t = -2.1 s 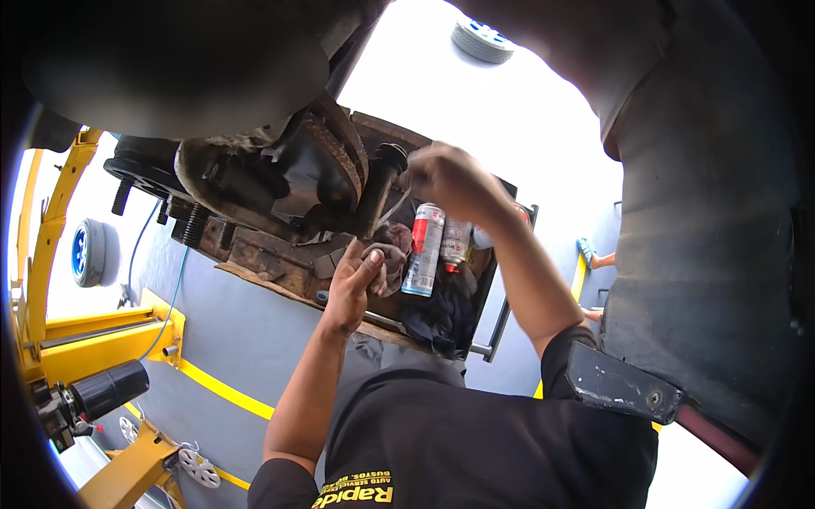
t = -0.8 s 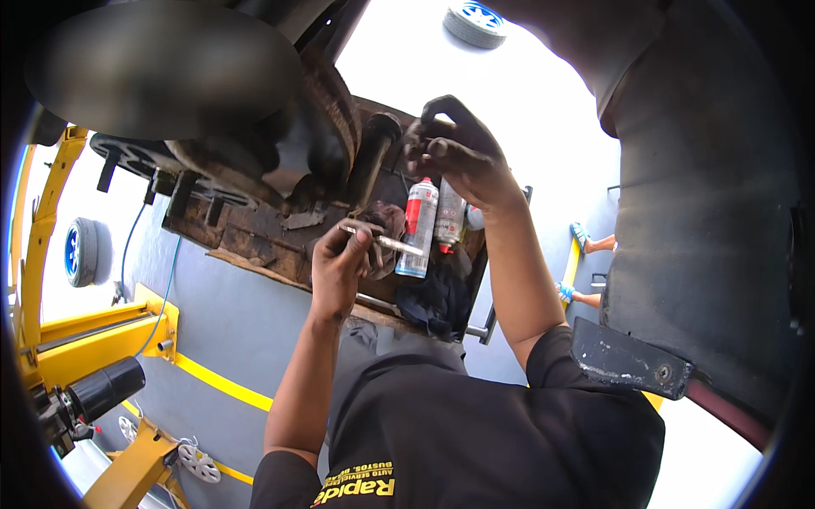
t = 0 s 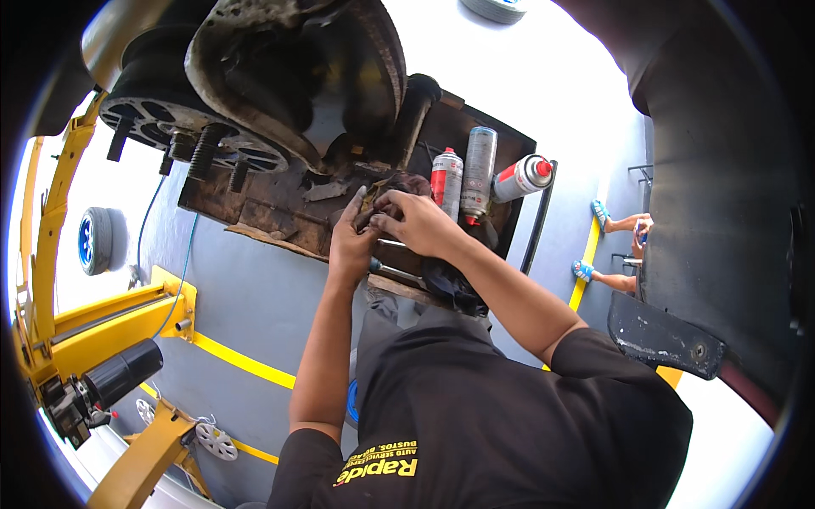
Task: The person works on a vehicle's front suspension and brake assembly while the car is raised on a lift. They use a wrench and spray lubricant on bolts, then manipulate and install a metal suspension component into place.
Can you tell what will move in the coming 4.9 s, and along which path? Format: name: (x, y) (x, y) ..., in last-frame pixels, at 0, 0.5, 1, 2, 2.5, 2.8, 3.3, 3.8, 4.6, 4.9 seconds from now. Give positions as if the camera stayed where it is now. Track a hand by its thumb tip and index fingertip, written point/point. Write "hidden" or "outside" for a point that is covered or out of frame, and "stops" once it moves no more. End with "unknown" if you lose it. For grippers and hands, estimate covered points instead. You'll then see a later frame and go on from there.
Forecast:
slim metal caliper slide pin: hidden hidden hidden (429, 71) (435, 150) (436, 134) (428, 140) (436, 151) (431, 82) (421, 77)
left hand: (379, 219)/(362, 190) (366, 147)/(346, 108) (374, 137)/(357, 106) (379, 195)/(380, 180) (433, 176)/(419, 134) (426, 179)/(420, 138) (438, 178)/(415, 138) (427, 182)/(436, 138) (421, 223)/(423, 192) (395, 240)/(392, 213)
right hand: (382, 222)/(386, 212) (394, 116)/(396, 110) (387, 118)/(391, 113) (464, 72)/(454, 57) (454, 133)/(447, 128) (453, 140)/(451, 125) (442, 168)/(448, 159) (455, 164)/(454, 157) (466, 68)/(448, 68) (446, 66)/(428, 60)

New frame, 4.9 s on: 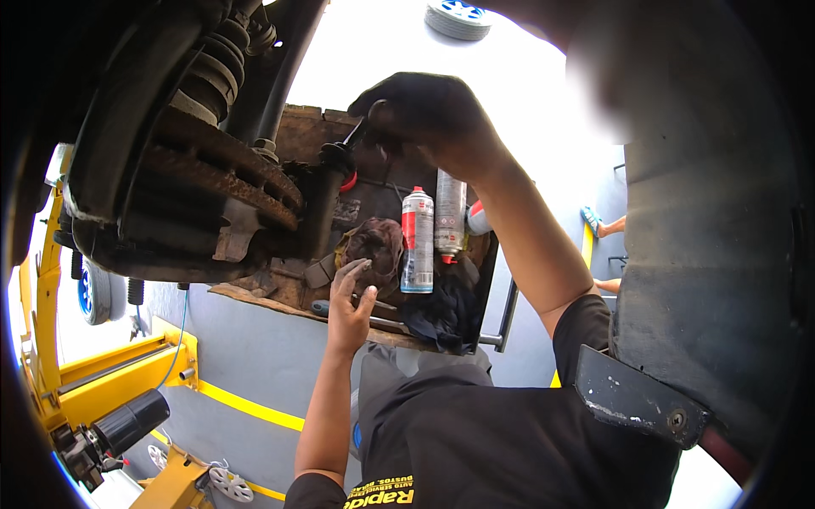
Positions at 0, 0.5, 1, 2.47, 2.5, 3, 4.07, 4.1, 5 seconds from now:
right hand: (377, 115)/(360, 110) (340, 101)/(331, 116) (342, 135)/(318, 120) (315, 83)/(314, 106) (316, 82)/(315, 105) (323, 62)/(326, 91) (316, 88)/(315, 135) (314, 89)/(314, 138) (326, 9)/(339, 37)

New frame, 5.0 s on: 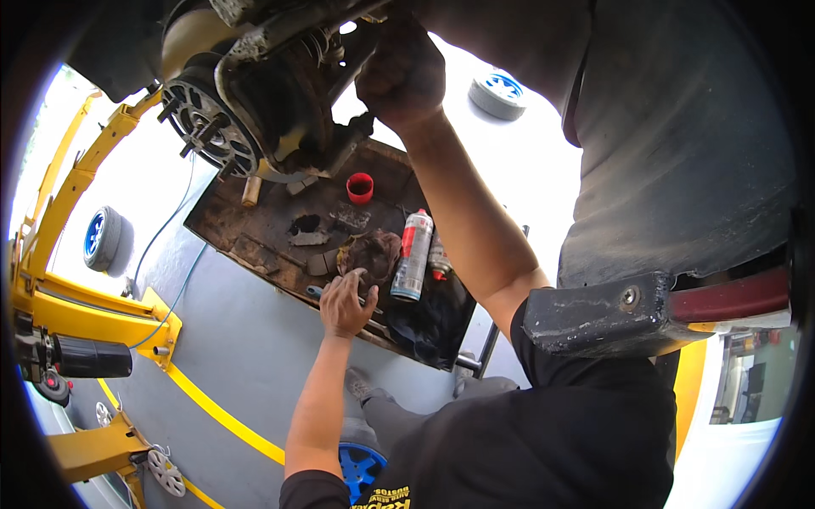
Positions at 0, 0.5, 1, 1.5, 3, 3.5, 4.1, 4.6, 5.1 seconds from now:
right hand: (384, 38)/(388, 57) (365, 57)/(370, 79) (330, 73)/(327, 38) (338, 122)/(331, 120) (327, 86)/(331, 77) (316, 86)/(317, 72) (320, 81)/(317, 68) (329, 82)/(331, 69) (378, 154)/(360, 137)

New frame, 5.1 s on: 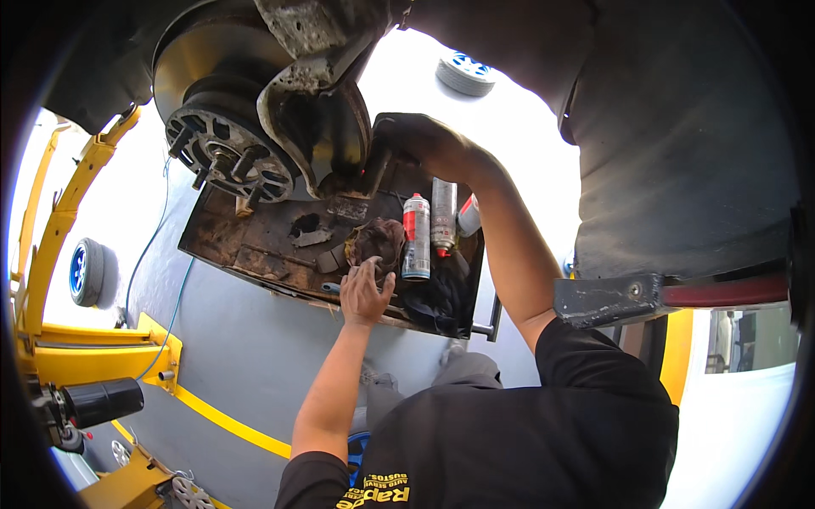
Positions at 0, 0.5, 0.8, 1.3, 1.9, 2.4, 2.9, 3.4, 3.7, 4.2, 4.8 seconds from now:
slim metal caliper slide pin: hidden (390, 155) (403, 148) (423, 189) (441, 199) (386, 157) (362, 158) (369, 173) (341, 204) hidden hidden
left hand: (391, 274)/(378, 259) (395, 185)/(400, 175) (376, 187)/(392, 176) (376, 172)/(399, 165) (366, 150)/(377, 143) (358, 145)/(407, 155) (364, 148)/(381, 145) (344, 149)/(363, 147) (353, 170)/(383, 175) (385, 256)/(404, 255) (388, 276)/(404, 271)
right hand: (390, 151)/(372, 136) (390, 141)/(389, 141) (413, 121)/(416, 138) (446, 165)/(438, 180) (474, 160)/(459, 182) (430, 121)/(434, 111) (431, 109)/(414, 107) (440, 109)/(427, 122) (392, 166)/(384, 149) (386, 178)/(379, 156) (387, 112)/(387, 104)

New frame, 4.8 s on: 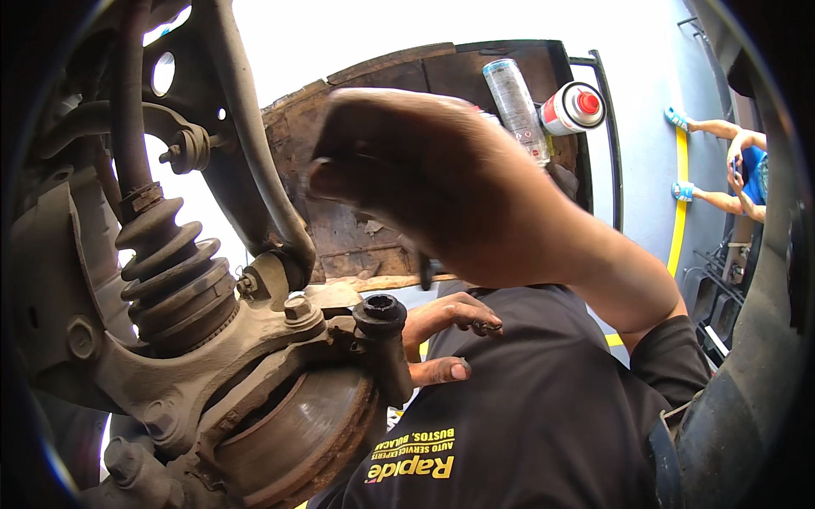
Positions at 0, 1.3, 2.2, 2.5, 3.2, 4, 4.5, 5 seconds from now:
left hand: (473, 380)/(495, 318) (420, 466)/(431, 390) (410, 463)/(403, 363) (440, 456)/(410, 363) (485, 382)/(482, 331) (340, 116)/(377, 71) (168, 215)/(117, 156) unknown
right hand: (327, 197)/(314, 173) (311, 249)/(285, 236) (377, 268)/(335, 265) (338, 280)/(346, 237) (320, 258)/(363, 210) (403, 104)/(426, 101) (587, 204)/(572, 225) (592, 218)/(575, 237)

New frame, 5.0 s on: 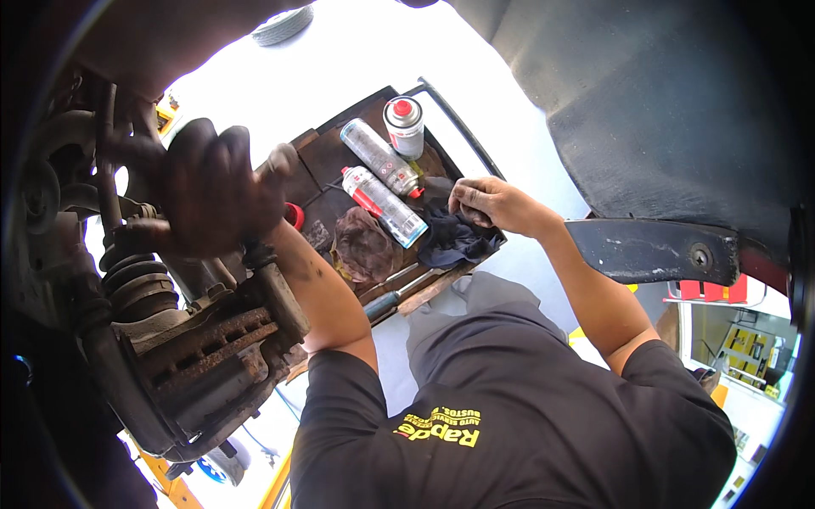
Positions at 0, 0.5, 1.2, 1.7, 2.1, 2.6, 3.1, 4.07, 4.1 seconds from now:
left hand: (112, 233)/(125, 109) (108, 196)/(128, 85) (123, 285)/(133, 245) (144, 201)/(181, 195) (122, 218)/(128, 200) (116, 265)/(92, 274) (128, 255)/(90, 221) (159, 225)/(170, 236) (151, 227)/(164, 240)
right hand: (456, 187)/(457, 213) (446, 182)/(447, 206) (434, 192)/(436, 216) (432, 193)/(433, 218) (425, 190)/(427, 215) (462, 219)/(467, 221) (453, 240)/(459, 229) stops

